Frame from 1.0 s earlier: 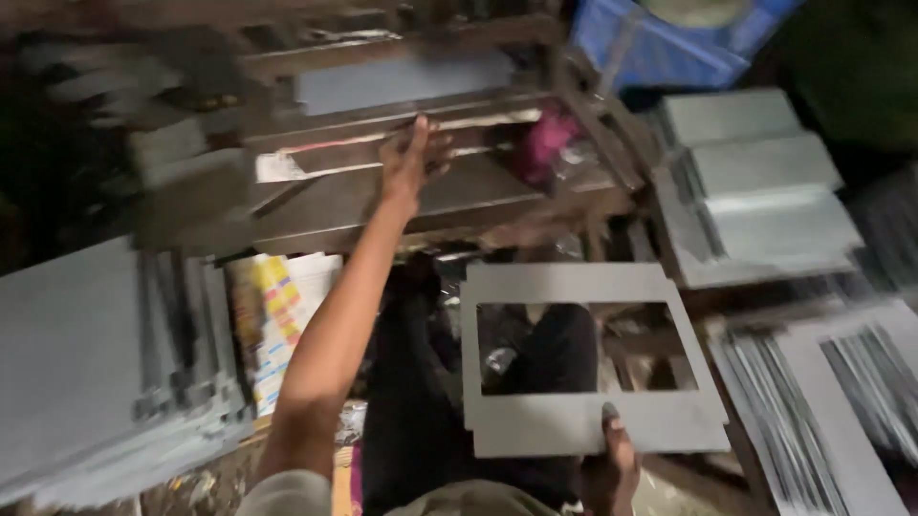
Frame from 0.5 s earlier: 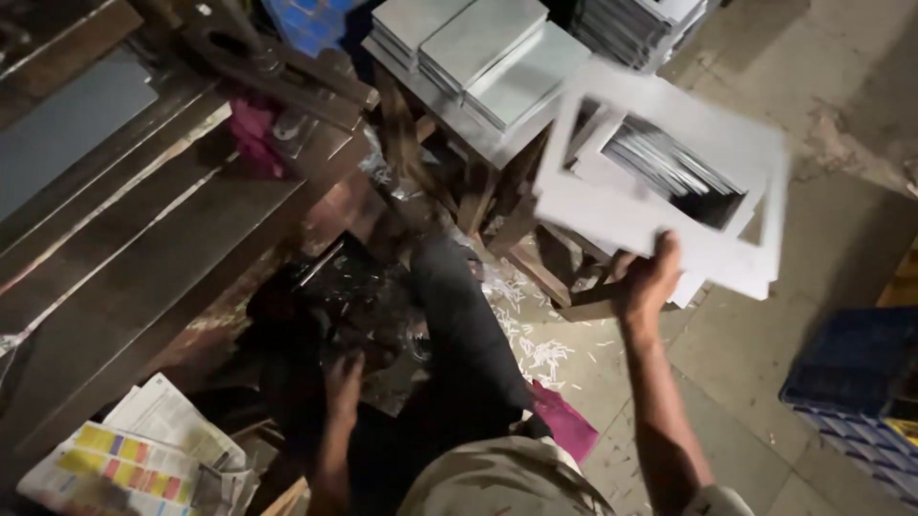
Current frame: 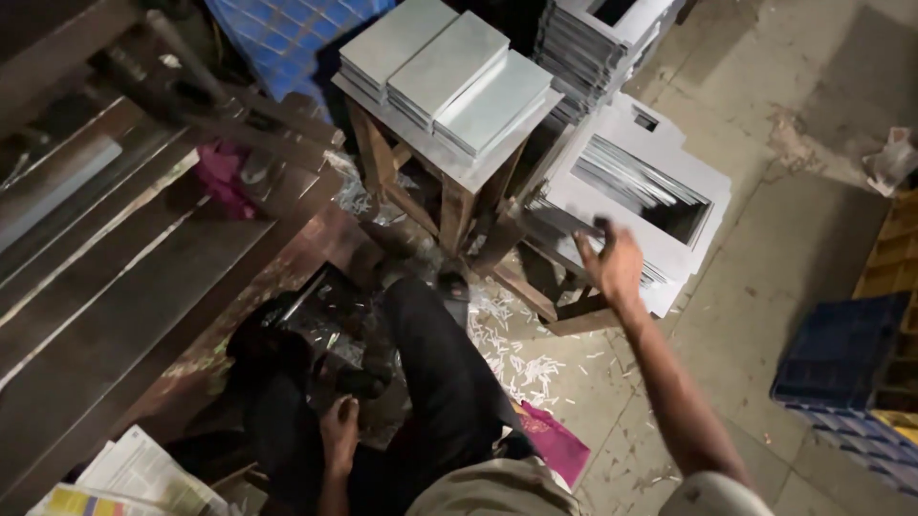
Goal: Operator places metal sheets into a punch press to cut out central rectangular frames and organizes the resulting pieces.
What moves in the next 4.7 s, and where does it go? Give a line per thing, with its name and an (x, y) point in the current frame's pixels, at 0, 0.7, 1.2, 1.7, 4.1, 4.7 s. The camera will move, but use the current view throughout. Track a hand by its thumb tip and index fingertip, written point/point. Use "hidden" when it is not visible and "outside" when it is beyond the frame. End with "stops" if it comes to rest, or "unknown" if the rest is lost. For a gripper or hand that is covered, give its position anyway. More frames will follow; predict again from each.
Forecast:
metal frame with rectangular cutout: (635, 198) (639, 195) (617, 187) stops
left hand: (355, 398)/(352, 397) (352, 398)/(355, 396) (350, 395)/(352, 394) (306, 444)/(305, 442) unknown
right hand: (575, 235)/(597, 219) (570, 226)/(615, 188) (567, 233)/(593, 189) (333, 394)/(332, 385) (322, 244)/(315, 253) (8, 189)/(34, 248)

